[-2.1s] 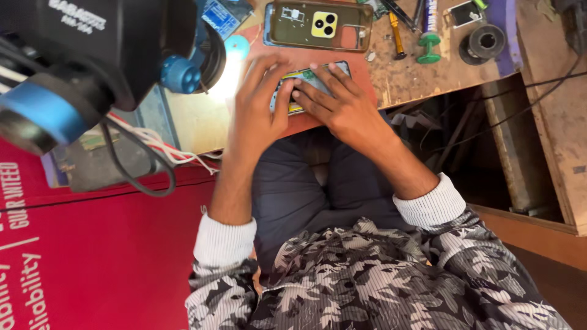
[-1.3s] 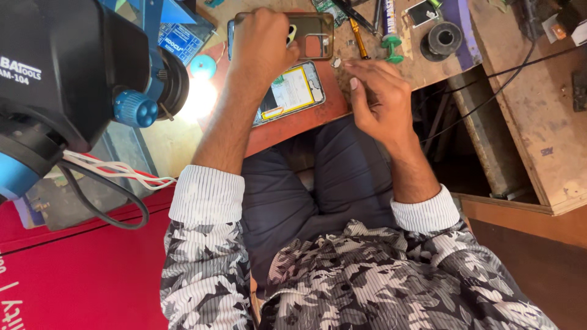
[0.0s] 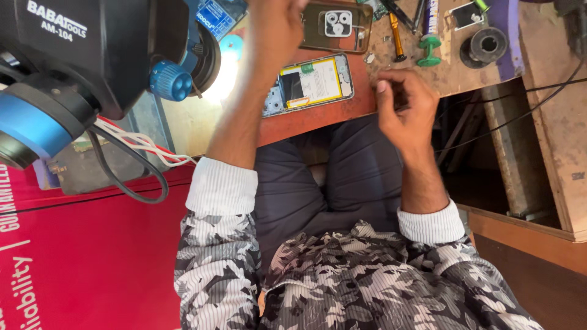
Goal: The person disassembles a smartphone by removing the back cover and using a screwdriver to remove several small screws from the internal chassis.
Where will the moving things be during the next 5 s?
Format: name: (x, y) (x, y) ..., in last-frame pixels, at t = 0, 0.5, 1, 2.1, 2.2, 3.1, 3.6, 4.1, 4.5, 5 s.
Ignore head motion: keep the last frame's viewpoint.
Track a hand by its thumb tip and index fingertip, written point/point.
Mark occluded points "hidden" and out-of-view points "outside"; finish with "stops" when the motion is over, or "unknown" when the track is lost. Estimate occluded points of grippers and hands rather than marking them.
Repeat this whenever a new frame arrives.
orange precision screwdriver: (396, 38) (396, 38) (399, 39) (388, 72) (380, 84) (292, 127) (261, 108) (263, 107) (259, 102) (267, 97)
left hand: outside (291, 33)/(284, 33) (288, 23)/(283, 23) (294, 78)/(282, 72) (296, 104)/(281, 91) (293, 126)/(265, 116) (261, 118)/(252, 98) (261, 120)/(254, 102) (272, 119)/(242, 84) (272, 117)/(240, 82)
right hand: (383, 80)/(384, 77) (451, 46)/(450, 37) (410, 54)/(415, 49) (373, 80)/(416, 55) (367, 91)/(419, 70) (308, 126)/(329, 114) (287, 109)/(285, 92) (290, 108)/(285, 93) (270, 104)/(282, 80) (279, 110)/(287, 85)

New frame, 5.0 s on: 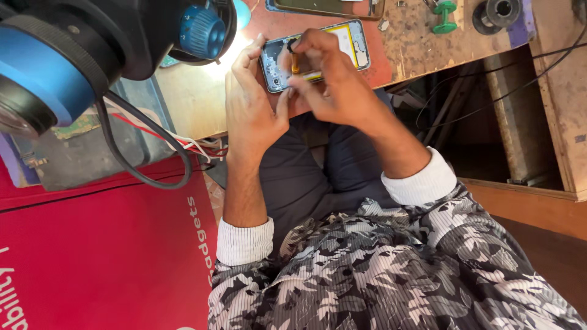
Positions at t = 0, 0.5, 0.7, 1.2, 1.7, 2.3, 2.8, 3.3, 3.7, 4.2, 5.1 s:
orange precision screwdriver: (294, 60) (299, 69) (308, 74) (310, 71) (312, 69) (449, 91) (470, 89) (466, 82) (436, 103) (420, 107) (405, 105)
opened smartphone with exposed battery: (315, 56) (320, 55) (322, 54) (324, 55) (326, 54) (301, 66) (309, 71) (333, 56) (305, 73) stops
left hand: (287, 90)/(255, 48) (293, 87)/(265, 41) (294, 87)/(269, 45) (300, 86)/(273, 47) (300, 86)/(274, 43) (294, 87)/(260, 53) (304, 95)/(275, 64) (315, 93)/(284, 49) (314, 16)/outside (287, 4)/(287, 2) (305, 47)/(298, 42)
right hand: (295, 82)/(309, 51) (294, 84)/(299, 56) (291, 83)/(305, 55) (301, 81)/(306, 57) (301, 79)/(325, 52) (424, 106)/(472, 82) (445, 104)/(493, 75) (440, 95)/(493, 66) (417, 106)/(470, 97) (401, 112)/(450, 100) (383, 110)/(437, 100)

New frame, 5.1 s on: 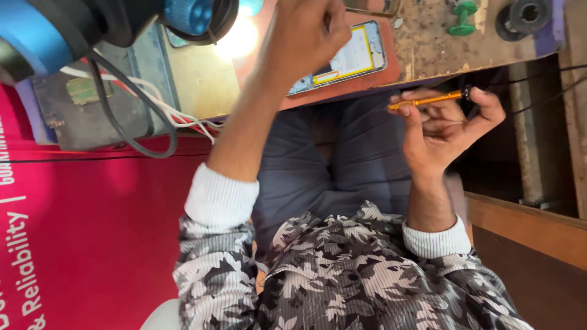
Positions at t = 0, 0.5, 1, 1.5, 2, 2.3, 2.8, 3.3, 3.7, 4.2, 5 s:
orange precision screwdriver: (429, 99) (357, 105) (337, 104) (313, 47) (308, 45) (311, 34) (309, 40) (302, 43) (386, 47) (518, 128) (491, 126)
left hand: (331, 33)/(324, 26) (307, 103)/(276, 89) (305, 101)/(273, 88) (282, 78)/(276, 47) (290, 80)/(275, 49) (310, 102)/(263, 42) (313, 101)/(265, 42) (310, 98)/(263, 41) (300, 74)/(267, 33) outside outside
right hand: (405, 103)/(465, 95) (336, 107)/(385, 109) (322, 104)/(354, 108) (315, 58)/(326, 41) (305, 51)/(320, 28) (293, 53)/(322, 20) (291, 54)/(316, 20) (289, 60)/(310, 20) (357, 48)/(421, 37) (487, 118)/(558, 136) (458, 124)/(526, 132)

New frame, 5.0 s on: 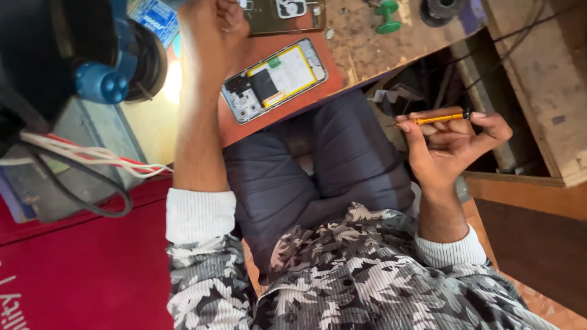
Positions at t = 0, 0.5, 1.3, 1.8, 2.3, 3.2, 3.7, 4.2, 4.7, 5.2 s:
orange precision screwdriver: (436, 117) (370, 116) (333, 143) (307, 145) (244, 67) (243, 58) stops
left hand: (239, 11)/(235, 2) (248, 58)/(232, 43) (286, 145)/(247, 145) (281, 142)/(248, 143) (250, 84)/(215, 64) (239, 89)/(220, 64) (233, 96)/(232, 83) (234, 96)/(235, 83) stops
right hand: (408, 121)/(466, 117) (348, 123)/(401, 109) (307, 148)/(354, 148) (292, 143)/(323, 152) (251, 73)/(250, 56) (249, 66)/(250, 41) (250, 66)/(254, 43) (250, 64)/(257, 43) (252, 65)/(258, 44) (249, 67)/(255, 48)

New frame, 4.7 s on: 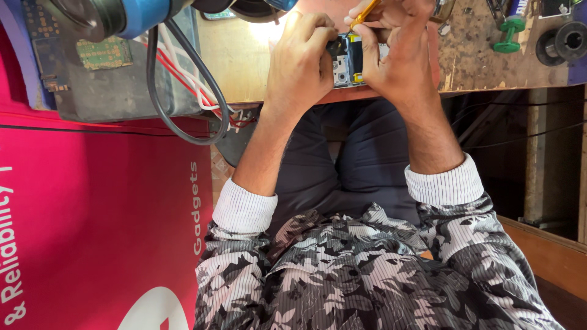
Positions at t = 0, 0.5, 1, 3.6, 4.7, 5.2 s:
orange precision screwdriver: (365, 12) (364, 11) (353, 12) (507, 52) (415, 120) (405, 121)
opened smartphone with exposed battery: (369, 58) (368, 58) (369, 58) (382, 52) stops
right hand: (359, 22)/(390, 0) (355, 23)/(384, 3) (340, 25)/outside (479, 48)/(549, 50) (386, 114)/(451, 126) (378, 117)/(437, 130)

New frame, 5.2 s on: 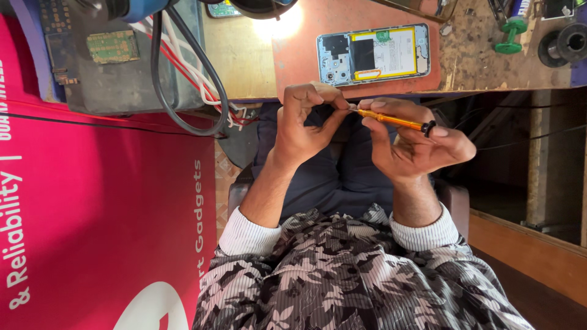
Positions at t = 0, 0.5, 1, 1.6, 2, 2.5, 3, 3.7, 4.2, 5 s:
orange precision screwdriver: (393, 120) (378, 114) (347, 48) (338, 45) (335, 42) (333, 41) (337, 41) (475, 58) (519, 125) (460, 126)
left hand: (346, 108)/(317, 99) (340, 103)/(311, 94) (312, 81)/(301, 59) (310, 83)/(302, 59) (332, 87)/(298, 43) (329, 81)/(298, 45) (329, 82)/(299, 43) (349, 30)/(350, 14) (374, 15)/(375, 4) (350, 102)/(328, 83)
right hand: (368, 115)/(422, 129) (360, 110)/(402, 125) (342, 61)/(367, 43) (337, 57)/(356, 34) (320, 53)/(350, 22) (318, 55)/(348, 21) (322, 54)/(353, 24) (437, 56)/(522, 63) (486, 116)/(556, 137) (426, 115)/(506, 130)

